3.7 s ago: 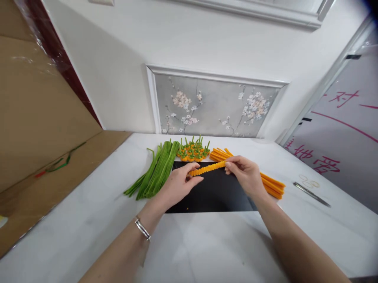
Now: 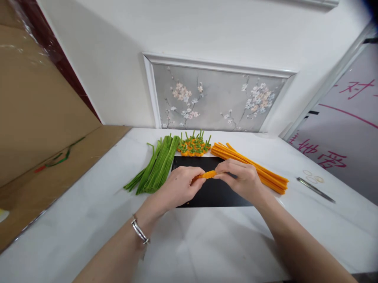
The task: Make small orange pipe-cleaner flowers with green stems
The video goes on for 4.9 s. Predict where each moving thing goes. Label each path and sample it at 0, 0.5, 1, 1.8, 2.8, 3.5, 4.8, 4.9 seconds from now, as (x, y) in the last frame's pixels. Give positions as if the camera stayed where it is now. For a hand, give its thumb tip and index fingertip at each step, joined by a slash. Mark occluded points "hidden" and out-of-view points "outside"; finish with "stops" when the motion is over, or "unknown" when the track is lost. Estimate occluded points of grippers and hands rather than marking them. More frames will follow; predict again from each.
left hand: (203, 179)/(205, 184) (204, 177)/(209, 184) (203, 176)/(207, 186) (204, 176)/(206, 186) (202, 179)/(197, 190) (205, 176)/(202, 189) (207, 178)/(207, 188) (207, 181)/(209, 186)

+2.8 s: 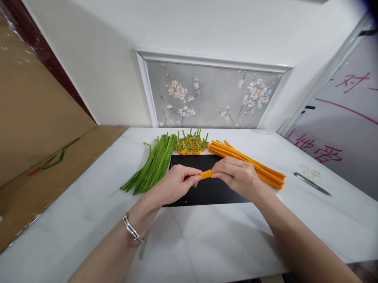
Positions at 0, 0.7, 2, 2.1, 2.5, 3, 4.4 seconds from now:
thin wooden stick: hidden hidden hidden hidden (214, 174) (212, 174) (223, 165)
left hand: (199, 177)/(194, 189) (202, 175)/(199, 187) (203, 176)/(204, 187) (203, 180)/(206, 185) (208, 179)/(210, 177) (206, 178)/(205, 180) (202, 175)/(205, 172)
right hand: (216, 172)/(212, 174) (217, 170)/(214, 172) (216, 173)/(212, 174) (217, 172)/(213, 174) (213, 174)/(209, 175) (210, 174)/(211, 179) (236, 171)/(245, 176)

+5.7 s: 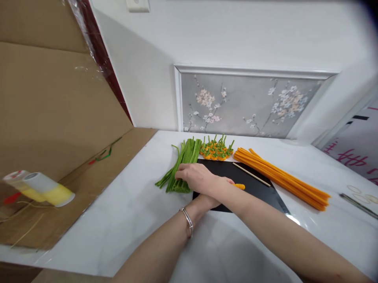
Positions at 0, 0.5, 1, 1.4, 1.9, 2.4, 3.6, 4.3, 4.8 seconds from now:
coiled orange pipe cleaner: hidden hidden hidden (237, 187) (231, 171) (231, 167) (232, 176) stops
green pipe cleaner: hidden hidden hidden (203, 119) (303, 172) (288, 174) (277, 178) (278, 179) (274, 180)
right hand: (187, 176)/(179, 182) (180, 180)/(181, 183) (180, 165)/(174, 167) (206, 135)/(190, 134) (268, 167)/(257, 168) (267, 170)/(258, 170) (258, 177)/(252, 177) (257, 177)/(250, 172) (261, 178)/(255, 177)

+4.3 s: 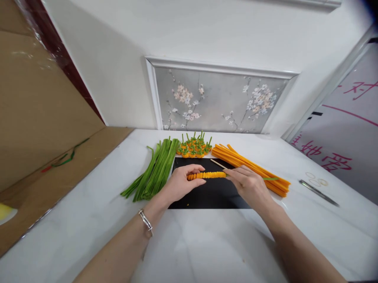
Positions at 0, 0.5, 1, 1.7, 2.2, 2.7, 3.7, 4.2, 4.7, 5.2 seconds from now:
coiled orange pipe cleaner: (207, 175) (205, 175) (208, 178) (207, 178) (211, 174) (212, 181) (213, 185) (214, 186) (211, 180) (211, 178)
green pipe cleaner: (245, 177) (242, 178) (266, 187) (268, 183) (243, 178) (269, 181) (226, 181) (221, 184) (229, 176) (230, 178)
left hand: (205, 182)/(205, 172) (203, 178)/(205, 174) (205, 180)/(208, 177) (205, 181)/(207, 175) (204, 177)/(204, 174) (204, 184)/(208, 175) (213, 185)/(211, 196) (216, 187)/(212, 198) (207, 177)/(208, 181) (207, 181)/(207, 178)
right hand: (228, 175)/(222, 171) (231, 176)/(226, 175) (225, 178)/(221, 176) (227, 178)/(223, 179) (231, 174)/(227, 165) (230, 178)/(224, 178) (225, 181)/(218, 175) (222, 183)/(218, 187) (231, 178)/(226, 178) (227, 182)/(221, 175)

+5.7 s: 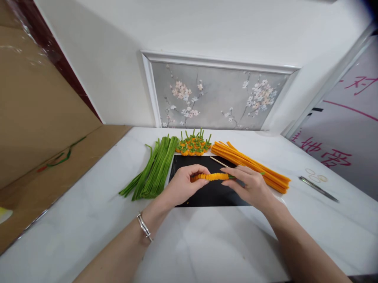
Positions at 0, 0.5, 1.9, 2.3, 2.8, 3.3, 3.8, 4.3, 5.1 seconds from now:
coiled orange pipe cleaner: (210, 177) (217, 178) (207, 162) (207, 159) (209, 157) (206, 153) (210, 156) (208, 174) (218, 191)
green pipe cleaner: (232, 177) hidden (233, 177) (229, 175) (214, 180) (213, 176) (213, 176) (226, 181) (236, 190)
left hand: (208, 180)/(211, 178) (216, 183)/(217, 191) (201, 176)/(204, 161) (203, 175)/(204, 158) (203, 169)/(202, 158) (203, 165)/(198, 154) (208, 168)/(203, 155) (201, 166)/(199, 149) (215, 185)/(221, 189)
right hand: (225, 181)/(221, 171) (228, 177)/(222, 173) (241, 173)/(229, 178) (231, 177)/(224, 177) (223, 180)/(219, 185) (222, 182)/(218, 188) (215, 184)/(210, 187) (228, 176)/(222, 180) (236, 186)/(232, 187)

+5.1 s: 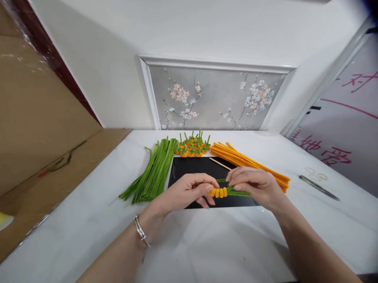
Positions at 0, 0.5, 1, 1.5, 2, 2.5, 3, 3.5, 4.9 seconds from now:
coiled orange pipe cleaner: (216, 193) (210, 182) (210, 184) (212, 185) (211, 185) (209, 185) (209, 186) (213, 184) (213, 182)
green pipe cleaner: (234, 191) (225, 176) (221, 175) (221, 175) (222, 175) (222, 175) (221, 173) (219, 179) (222, 187)
left hand: (213, 186)/(220, 190) (213, 186)/(218, 185) (213, 187)/(217, 184) (214, 188)/(220, 182) (214, 186)/(220, 186) (211, 193)/(216, 175) (211, 193)/(216, 178) (210, 191)/(214, 183) (212, 185)/(210, 183)
right hand: (234, 187)/(231, 188) (231, 184)/(228, 188) (230, 188)/(226, 194) (229, 189)/(228, 195) (230, 192)/(233, 198) (231, 187)/(225, 189) (228, 188)/(221, 193) (232, 183)/(226, 186) (235, 184)/(223, 182)

